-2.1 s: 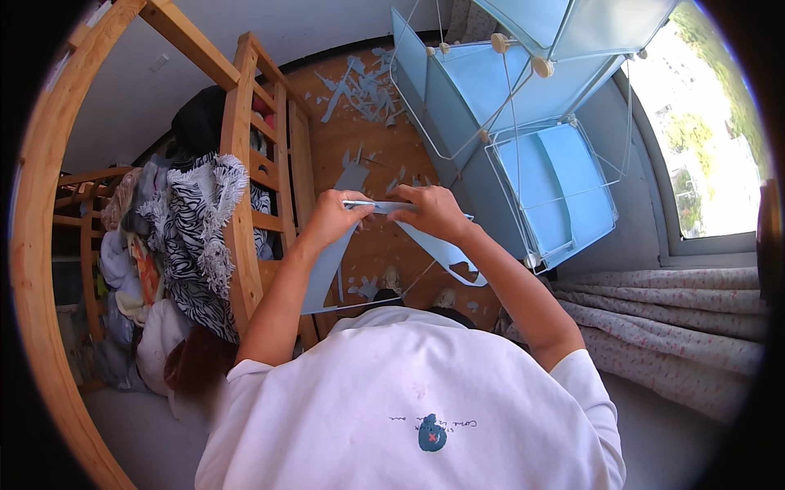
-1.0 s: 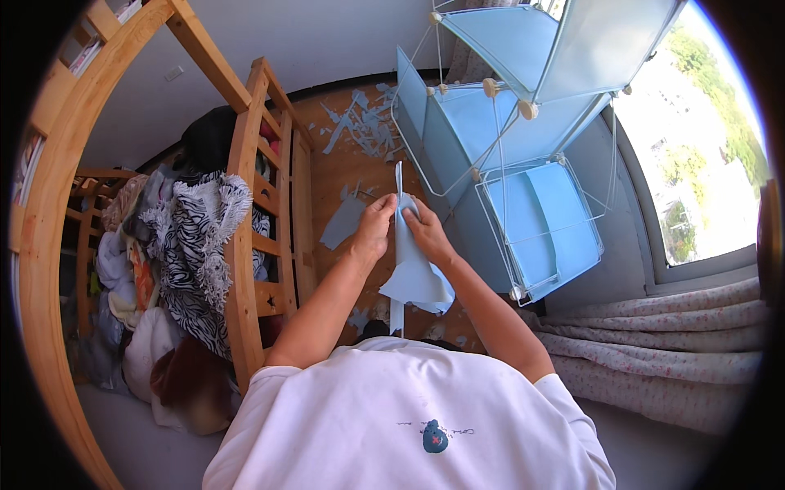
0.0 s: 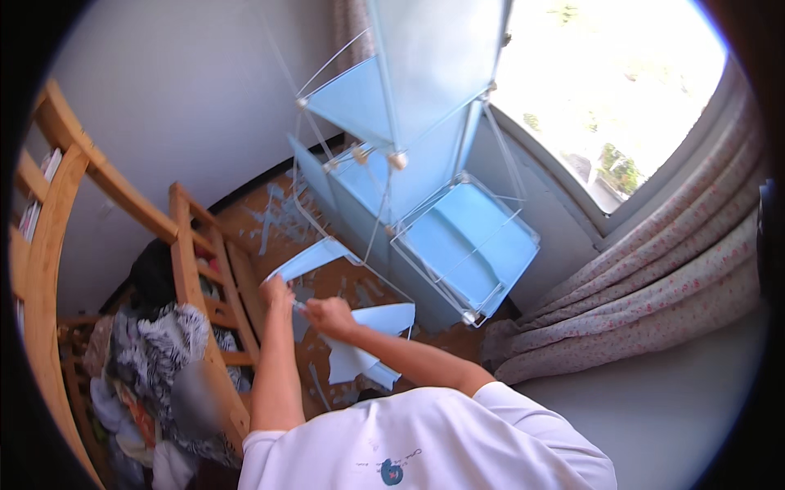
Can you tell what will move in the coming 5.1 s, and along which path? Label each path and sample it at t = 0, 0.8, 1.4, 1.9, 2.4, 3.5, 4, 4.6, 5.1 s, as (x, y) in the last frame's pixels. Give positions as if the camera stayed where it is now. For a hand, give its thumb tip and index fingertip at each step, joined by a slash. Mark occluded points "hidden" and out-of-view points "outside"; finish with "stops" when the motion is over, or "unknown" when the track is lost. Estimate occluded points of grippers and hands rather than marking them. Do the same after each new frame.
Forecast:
wire frame with torn light blue plastic panel: (337, 312) (324, 316) (331, 309) (327, 319) (307, 311) (309, 316) (313, 304) (320, 307) (319, 301)
left hand: (279, 273)/(285, 273) (281, 267)/(294, 269) (315, 291)/(317, 298) (312, 291)/(309, 300) (288, 299)/(297, 310) (296, 304)/(307, 318) (296, 303)/(305, 313) (318, 304)/(326, 316) (328, 314)/(334, 322)
right hand: (303, 309)/(316, 311) (310, 297)/(321, 298) (314, 282)/(323, 286) (314, 286)/(325, 290) (299, 287)/(304, 298) (295, 294)/(306, 295) (318, 309)/(325, 306) (340, 313)/(347, 323) (334, 311)/(330, 319)

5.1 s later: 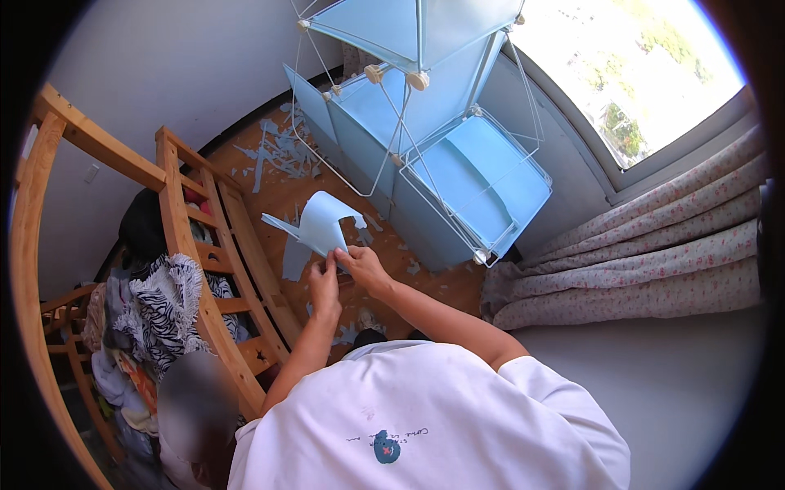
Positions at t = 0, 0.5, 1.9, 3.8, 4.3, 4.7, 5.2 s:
wire frame with torn light blue plastic panel: (319, 239) (326, 244) (315, 232) (302, 236) (282, 214) (302, 233) (304, 219)
left hand: (329, 253)/(336, 261) (332, 253)/(339, 253) (307, 233)/(316, 242) (287, 257)/(295, 259) (297, 222)/(302, 221) (315, 226)/(318, 224) (310, 214)/(319, 212)
right hand: (336, 249)/(332, 258) (340, 243)/(335, 257) (310, 210)/(313, 219) (293, 164)/(307, 164) (328, 278)/(322, 246) (347, 257)/(344, 229) (345, 252)/(359, 253)

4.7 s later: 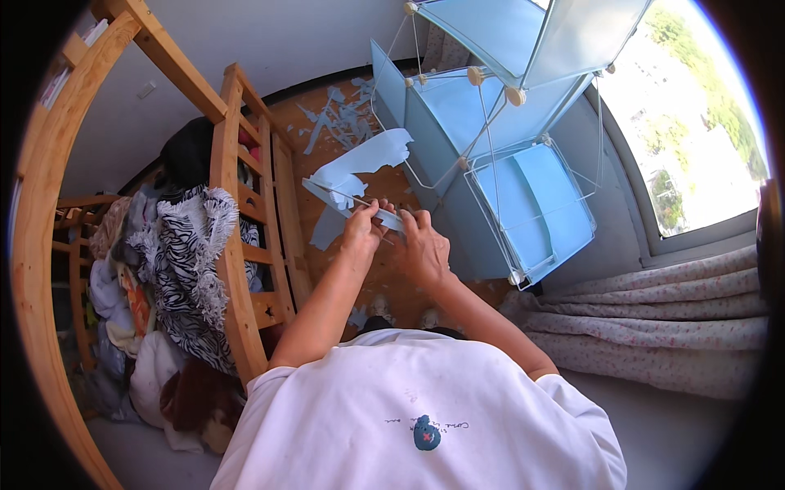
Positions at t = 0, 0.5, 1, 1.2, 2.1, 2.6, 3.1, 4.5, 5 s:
wire frame with torn light blue plastic panel: (362, 202) (368, 190) (364, 187) (359, 200) (379, 198) (353, 192) (373, 198) (393, 197) (353, 198)
left hand: (374, 200)/(377, 199) (372, 187)/(383, 188) (364, 190)/(374, 189) (368, 192)/(378, 193) (382, 192)/(389, 197) (349, 170)/(360, 171) (379, 185)/(385, 182) (379, 186)/(391, 187) (345, 174)/(354, 172)
right hand: (401, 238)/(406, 211) (401, 233)/(414, 238) (403, 228)/(411, 215) (390, 244)/(404, 228) (393, 236)/(402, 238) (402, 254)/(415, 252) (403, 232)/(420, 233) (390, 225)/(398, 226) (395, 245)/(413, 248)

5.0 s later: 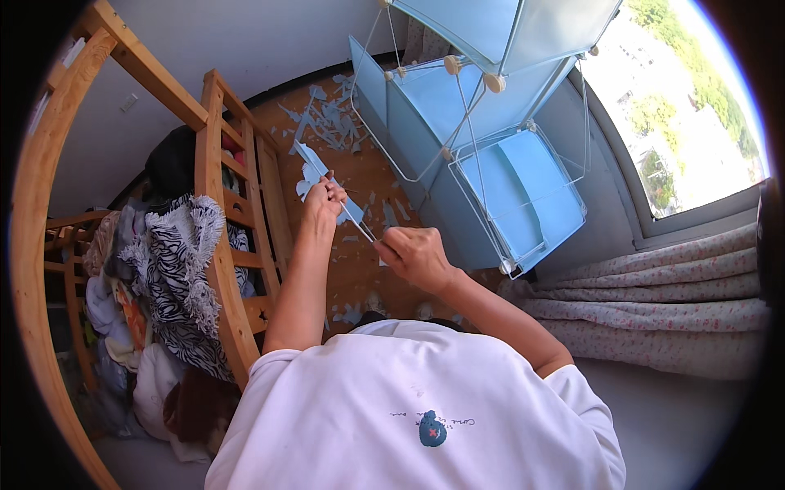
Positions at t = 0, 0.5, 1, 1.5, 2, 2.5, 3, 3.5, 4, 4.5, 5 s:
wire frame with torn light blue plastic panel: (337, 196) (342, 186) (352, 229) (358, 227) (351, 233) (360, 245) (352, 240) (356, 231) (346, 228) (346, 233) (345, 216)
left hand: (329, 173)/(338, 170) (333, 196)/(343, 200) (329, 250)/(333, 252) (334, 227)/(334, 237) (340, 222)/(327, 220) (331, 213)/(328, 211) (330, 212)/(326, 213) (325, 196)/(323, 202) (332, 188)/(339, 197) (333, 205)/(344, 207) (345, 205)/(349, 206)
right hand: (380, 242)/(399, 245) (388, 223)/(397, 217) (361, 172)/(370, 166) (351, 207)/(358, 199) (353, 216)/(355, 215) (341, 219)/(345, 221) (335, 212)/(341, 214) (331, 213)/(339, 215) (344, 206)/(357, 209) (354, 204)/(363, 184) (352, 228)/(361, 194)

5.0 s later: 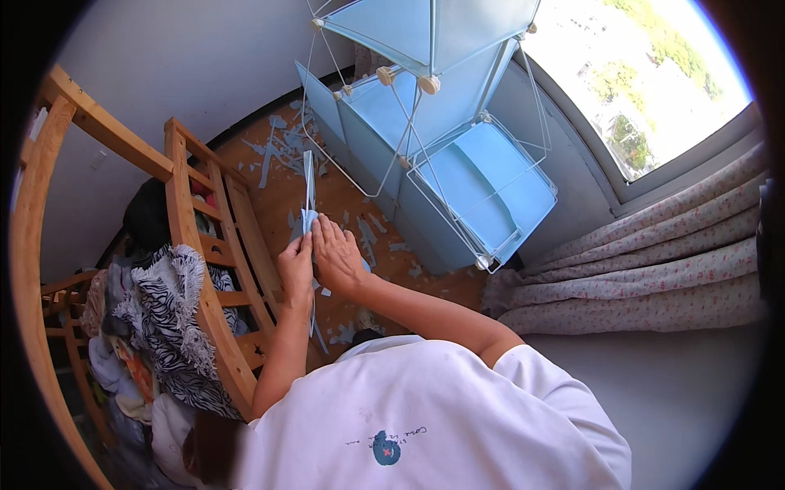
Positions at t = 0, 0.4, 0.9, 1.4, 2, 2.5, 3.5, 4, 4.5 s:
wire frame with torn light blue plastic panel: (310, 245) (328, 246) (310, 245) (323, 255) (314, 257) (326, 260) (317, 262) (322, 267) (323, 268)
left hand: (308, 234)/(312, 234) (305, 237)/(308, 243) (306, 238)/(309, 242) (307, 245)/(312, 254) (302, 246)/(310, 257) (311, 246)/(319, 259) (299, 234)/(303, 242) stops
right hand: (319, 255)/(320, 221) (319, 253)/(314, 225) (314, 239)/(319, 236) (319, 249)/(319, 241) (317, 247)/(321, 240) (333, 221)/(335, 216) (316, 262)/(314, 222) (307, 228)/(318, 240) (302, 254)/(312, 258)

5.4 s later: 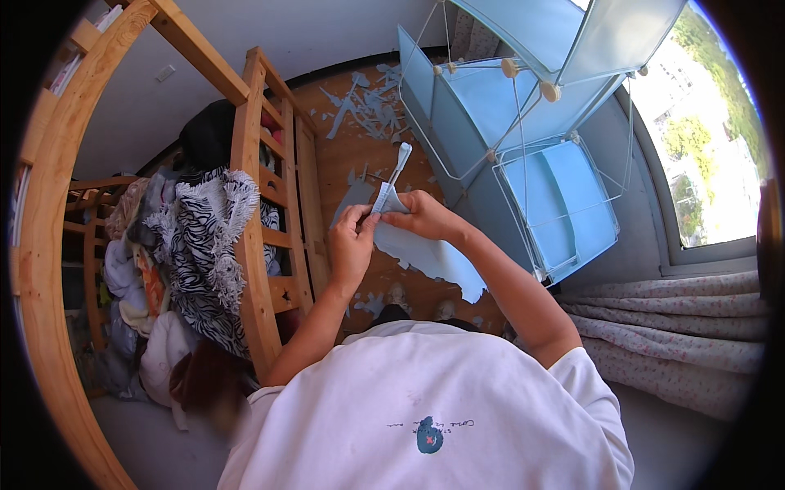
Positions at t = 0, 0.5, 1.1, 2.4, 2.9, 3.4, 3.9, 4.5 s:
wire frame with torn light blue plastic panel: (383, 220) (382, 231) (388, 239) (385, 233) (390, 236) (373, 217) (381, 226) (398, 215)
left hand: (377, 213)/(375, 214) (370, 207)/(373, 211) (368, 202)/(370, 206) (368, 214)/(357, 231) (367, 216)/(356, 237) (362, 219)/(354, 235) (362, 228)/(353, 246) (346, 205)/(348, 209)
right hand: (385, 219)/(383, 218) (385, 221)/(388, 220) (380, 224)/(382, 223) (391, 223)/(380, 220) (387, 210)/(391, 207) (407, 181)/(384, 185) (394, 188)/(382, 204) (399, 217)/(407, 219)

